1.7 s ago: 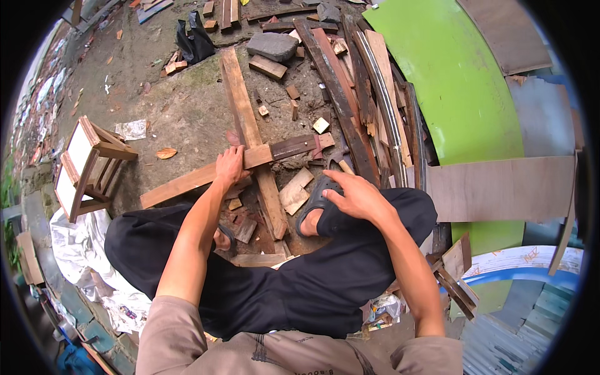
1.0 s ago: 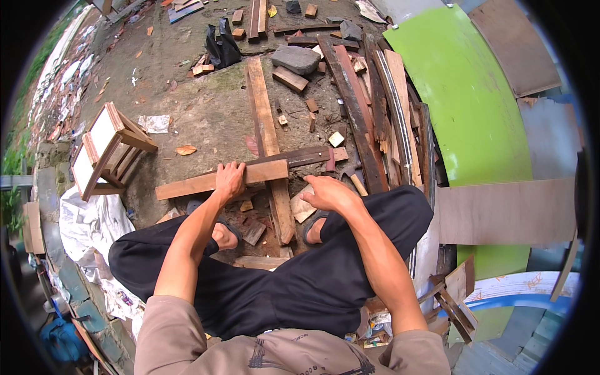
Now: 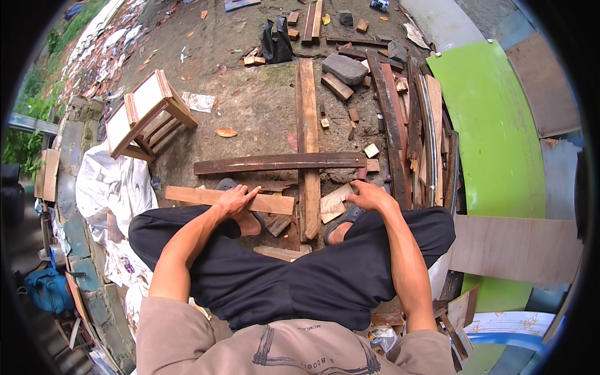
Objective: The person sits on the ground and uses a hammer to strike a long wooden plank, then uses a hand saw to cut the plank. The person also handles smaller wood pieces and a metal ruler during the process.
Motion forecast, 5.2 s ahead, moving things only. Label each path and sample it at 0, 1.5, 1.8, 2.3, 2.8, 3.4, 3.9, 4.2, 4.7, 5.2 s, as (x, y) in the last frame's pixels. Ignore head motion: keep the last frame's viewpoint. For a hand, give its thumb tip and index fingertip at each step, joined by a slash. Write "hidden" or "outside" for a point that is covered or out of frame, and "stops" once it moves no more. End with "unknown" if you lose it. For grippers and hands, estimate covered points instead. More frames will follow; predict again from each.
short light wooden plank: (230, 200) (244, 129) (262, 159) (281, 185) (303, 202) (303, 204) (288, 191) (270, 165) (278, 148) (278, 148)
dark brown wooden plank: (280, 162) (280, 162) (280, 162) (280, 162) (280, 162) (284, 170) (285, 135) (285, 128) (278, 147) (270, 166)
left hand: (244, 203)/(259, 186) (251, 101)/(220, 90) (251, 123)/(238, 127) (226, 172)/(231, 190) (246, 180)/(236, 174) (272, 172)/(276, 157) (262, 141)/(268, 124) (262, 142)/(263, 122) (262, 156)/(269, 135) (256, 175)/(259, 155)
right hand: (347, 197)/(354, 182) (269, 189)/(286, 150) (279, 192)/(286, 169) (294, 193)/(293, 177) (315, 208)/(317, 195) (314, 214)/(316, 202) (298, 197)/(303, 190) (276, 170)/(281, 167) (332, 192)/(338, 192) (316, 213)/(326, 206)

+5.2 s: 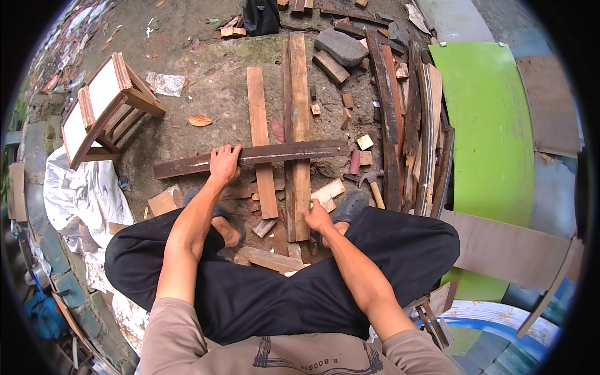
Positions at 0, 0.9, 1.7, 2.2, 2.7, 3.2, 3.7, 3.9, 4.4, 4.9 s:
short light wooden plank: (260, 141) (257, 139) (244, 139) stops
dark brown wooden plank: (250, 156) (253, 157) (249, 158) (252, 160) (251, 162) (258, 161) (260, 160) (266, 158) (257, 160) (257, 160)
long light wooden plank: (301, 134) (301, 131) (293, 131) (294, 133) (290, 131) (284, 133) (287, 139) stops
left hand: (236, 169)/(239, 146) (273, 192)/(254, 170) (248, 170)/(251, 147) (252, 172)/(255, 150) (250, 176)/(252, 153) (257, 174)/(257, 149) (262, 173)/(252, 142) (278, 181)/(272, 147) (276, 179)/(269, 148) (293, 180)/(274, 148)
right hand: (303, 209)/(313, 200) (288, 204)/(315, 178) (283, 201)/(299, 188) (282, 190)/(309, 174) (287, 190)/(304, 176) (281, 185)/(304, 174) (370, 197)/(375, 197) (362, 218)/(366, 218) (356, 215)/(365, 215) (391, 199)/(392, 211)

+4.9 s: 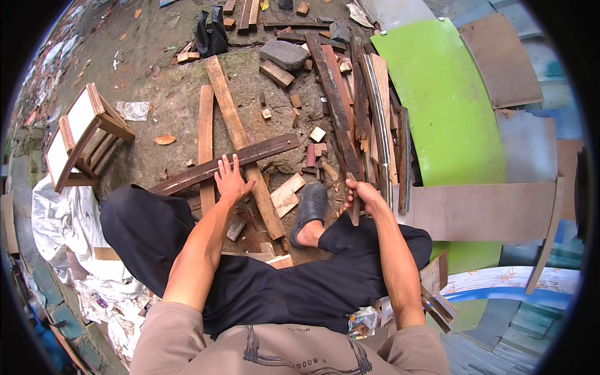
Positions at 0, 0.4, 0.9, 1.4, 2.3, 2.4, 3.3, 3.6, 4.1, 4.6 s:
dark brown wooden plank: (223, 164) (223, 164) (223, 164) (223, 164) (216, 172) stops
hand saw with wooden handle: (352, 183) (353, 148) (322, 128) (324, 127) (320, 129) (316, 125) (316, 115) (315, 112) (327, 133) (331, 172)
left hand: (253, 182)/(232, 155) (279, 193)/(244, 186) (271, 201)/(242, 185) (256, 197)/(230, 181) (241, 157)/(221, 149) (243, 148)/(217, 145) (250, 151)/(228, 142) (239, 190)/(223, 165) (240, 192)/(227, 168) (249, 176)/(243, 159)
right hand: (348, 180)/(351, 191) (353, 164)/(354, 182) (327, 161)/(333, 181) (329, 160)/(332, 177) (325, 164)/(332, 180) (324, 165)/(330, 180) (324, 154)/(330, 168) (320, 151)/(327, 167) (329, 156)/(328, 173) (339, 203)/(337, 216)

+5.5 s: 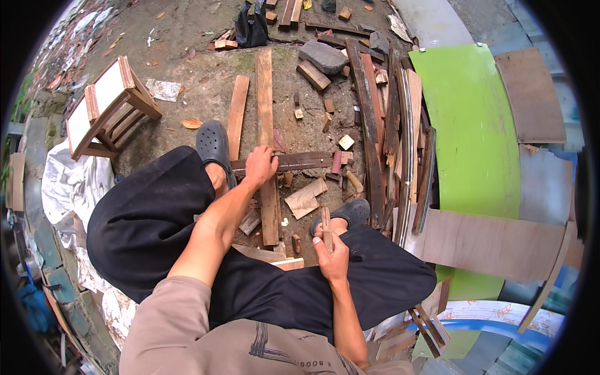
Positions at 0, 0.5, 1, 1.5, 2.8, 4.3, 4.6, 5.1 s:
hand saw with wooden handle: (324, 204) (297, 202) (300, 203) (298, 206) (294, 178) (291, 172) (294, 190) (294, 179)
right hand: (318, 238)/(319, 237) (298, 243)/(299, 247) (301, 245)/(301, 250) (299, 249)/(300, 255) (295, 207)/(297, 214) (289, 200)/(292, 208) (294, 218)/(296, 224) (292, 212)/(295, 218)

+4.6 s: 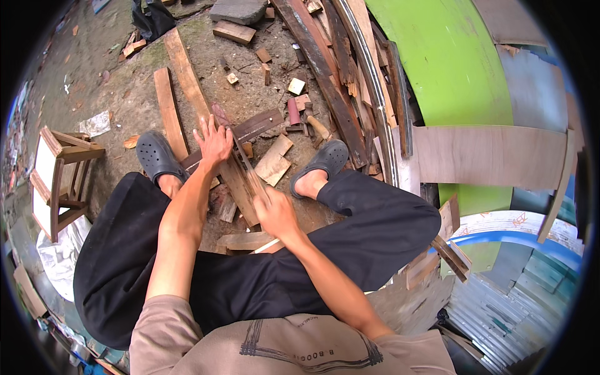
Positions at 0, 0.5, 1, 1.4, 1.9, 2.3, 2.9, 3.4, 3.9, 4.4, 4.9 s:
hand saw with wooden handle: (247, 168) (244, 156) (241, 149) (249, 169) (233, 145) (249, 175) (248, 178) (248, 173) stops
left hand: (228, 132)/(221, 131) (228, 133)/(221, 131) (228, 132)/(221, 131) (227, 133)/(217, 127) (244, 159)/(216, 128) unknown
right hand: (258, 199)/(264, 202) (255, 194)/(261, 197) (253, 186)/(258, 190) (258, 202)/(265, 205) (235, 171)/(248, 137) (266, 216)/(262, 190) (265, 214)/(258, 188) (263, 212)/(256, 186) (264, 216)/(258, 188) (267, 213)/(258, 186) (261, 218)/(256, 188)

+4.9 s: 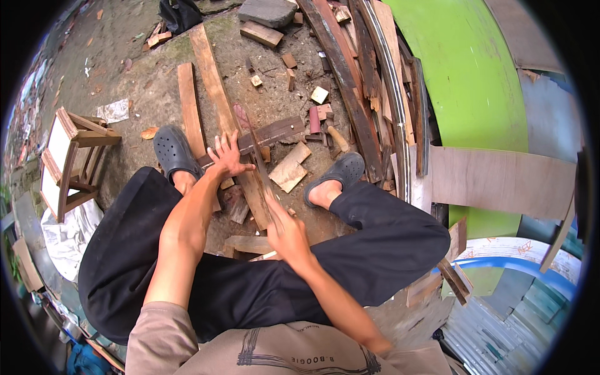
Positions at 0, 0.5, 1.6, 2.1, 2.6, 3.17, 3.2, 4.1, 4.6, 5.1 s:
hand saw with wooden handle: (263, 176) (266, 183) (259, 149) (259, 150) (256, 142) (259, 147) (258, 155) (258, 142) (261, 177) (272, 195)
right hand: (273, 224)/(272, 195) (281, 226)/(276, 199) (267, 196)/(266, 171) (268, 200)/(265, 172) (265, 185)/(264, 158) (264, 185)/(264, 160) (267, 197)/(266, 171) (264, 179)/(265, 151) (265, 220)/(264, 194) (282, 235)/(280, 205)

